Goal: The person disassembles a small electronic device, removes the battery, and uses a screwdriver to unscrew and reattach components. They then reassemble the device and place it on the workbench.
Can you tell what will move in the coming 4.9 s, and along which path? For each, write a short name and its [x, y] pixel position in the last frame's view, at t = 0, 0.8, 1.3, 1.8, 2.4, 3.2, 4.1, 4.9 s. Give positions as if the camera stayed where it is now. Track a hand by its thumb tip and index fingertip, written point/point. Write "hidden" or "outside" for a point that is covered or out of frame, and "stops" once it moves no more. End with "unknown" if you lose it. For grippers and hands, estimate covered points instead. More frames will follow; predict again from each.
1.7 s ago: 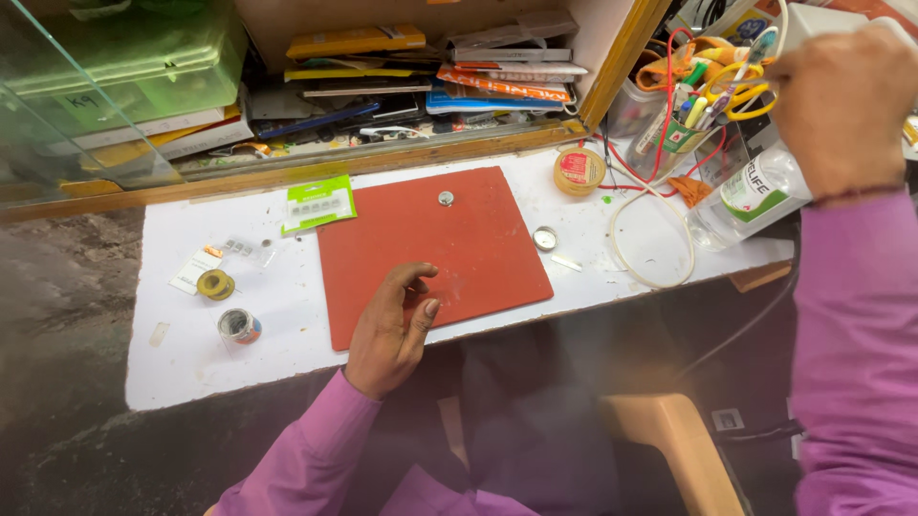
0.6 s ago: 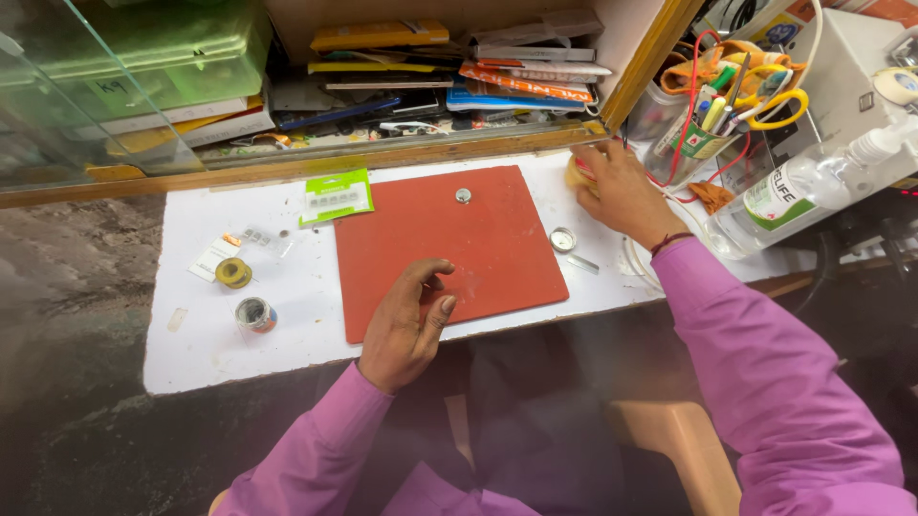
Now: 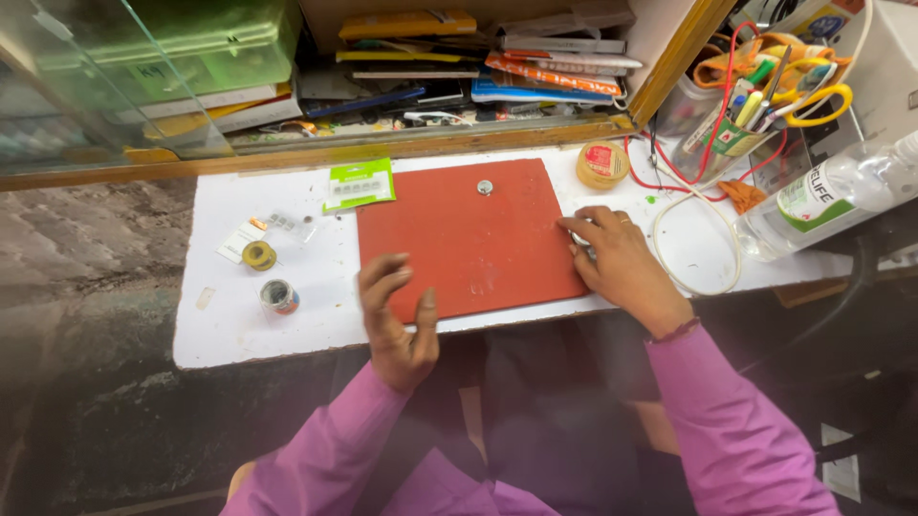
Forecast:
small jar with orange and white label: [280, 297] [332, 277] [416, 258] [416, 262] [415, 262] [474, 239] hidden hidden
round white jar lid: [579, 238] [476, 246] [429, 257] [414, 256] [407, 260] [483, 231] hidden hidden
left hand: [426, 293]/[403, 271] [368, 269]/[318, 244] [433, 274]/[403, 211] [425, 280]/[401, 195] [418, 282]/[396, 198] [449, 286]/[398, 202] [456, 263]/[430, 219] [283, 260]/[231, 234]
right hand: [576, 250]/[562, 223] [480, 246]/[490, 240] [438, 275]/[431, 240] [431, 272]/[419, 242] [425, 280]/[420, 246] [467, 241]/[480, 220] [776, 19]/outside [332, 224]/[333, 217]

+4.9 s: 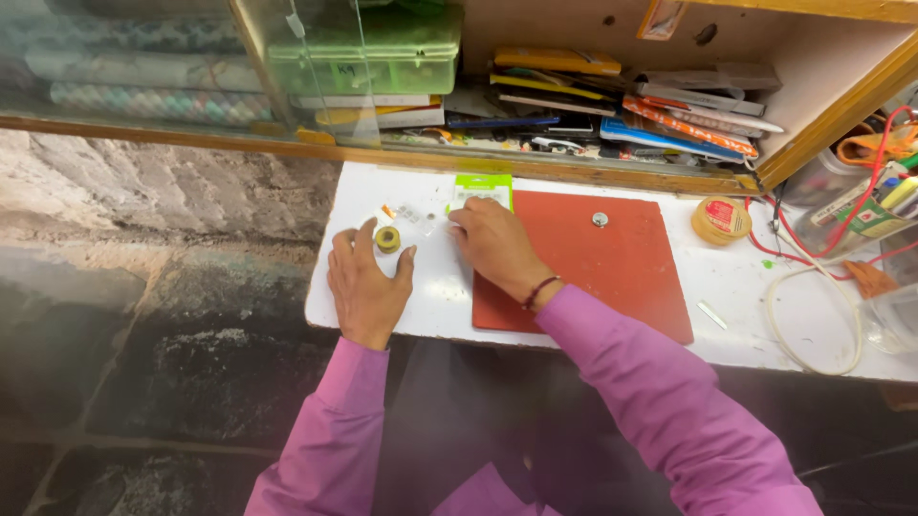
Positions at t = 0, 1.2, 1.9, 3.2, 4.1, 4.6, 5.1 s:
small yellow spool: [387, 238] [391, 246] [711, 234] hidden outside hidden hidden
white and orange battery card: [382, 216] [382, 216] [382, 216] [396, 238] [402, 239] [407, 233] [417, 224]
left hand: [409, 254]/[374, 223] [405, 255]/[381, 241] [443, 286]/[430, 264] [393, 261]/[383, 253] [404, 259]/[378, 228] [407, 257]/[375, 225] [411, 247]/[387, 215]

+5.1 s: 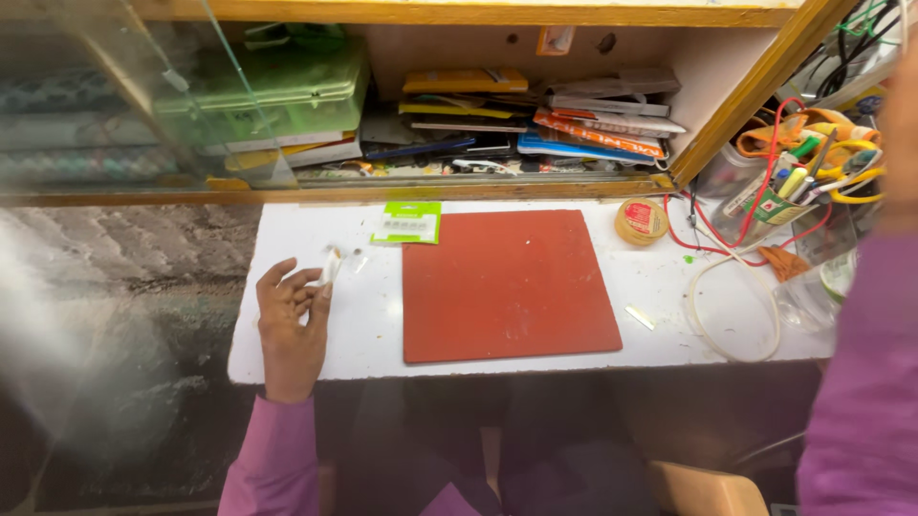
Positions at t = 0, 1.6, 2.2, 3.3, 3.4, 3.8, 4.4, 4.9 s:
clear button cell blister strip: [334, 251] [334, 251] hidden [516, 236] [513, 238] [516, 245] [482, 214] [478, 218]
green button cell packet: [409, 222] [409, 222] [409, 222] [445, 219] [455, 232] [476, 246] stops
left hand: [328, 292]/[297, 262] [326, 301]/[319, 291] [292, 299]/[282, 275] [421, 237]/[411, 236] [423, 236]/[416, 232] [465, 245]/[462, 225] [455, 248]/[460, 224] [458, 250]/[459, 223]
right hand: [873, 82]/[876, 74] outside [333, 270]/[321, 262] [519, 262]/[520, 253] [521, 262]/[522, 248] [523, 262]/[533, 243] [495, 212]/[491, 197] [481, 213]/[463, 209]

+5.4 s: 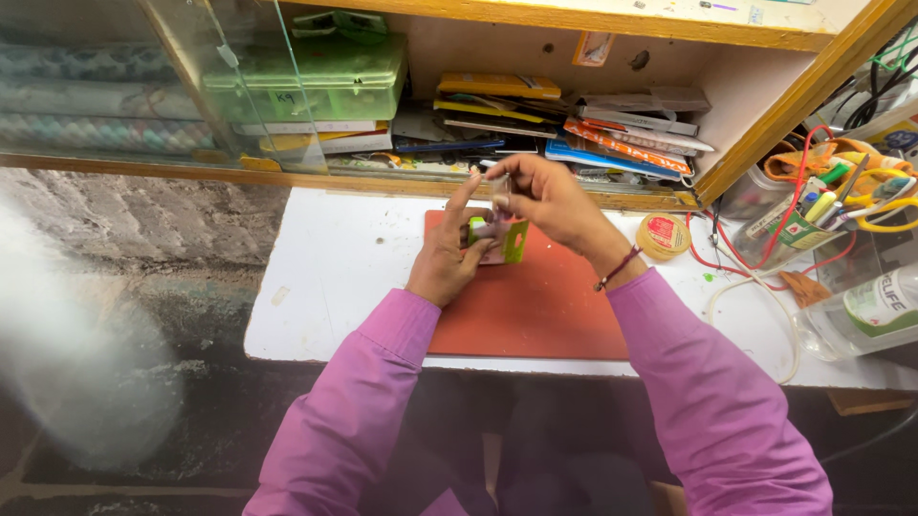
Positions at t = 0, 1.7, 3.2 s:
left hand: [490, 244]/[474, 175] [470, 218]/[464, 215] [453, 216]/[446, 211]
right hand: [498, 202]/[488, 179] [739, 34]/[749, 21] [727, 340]/[756, 316]

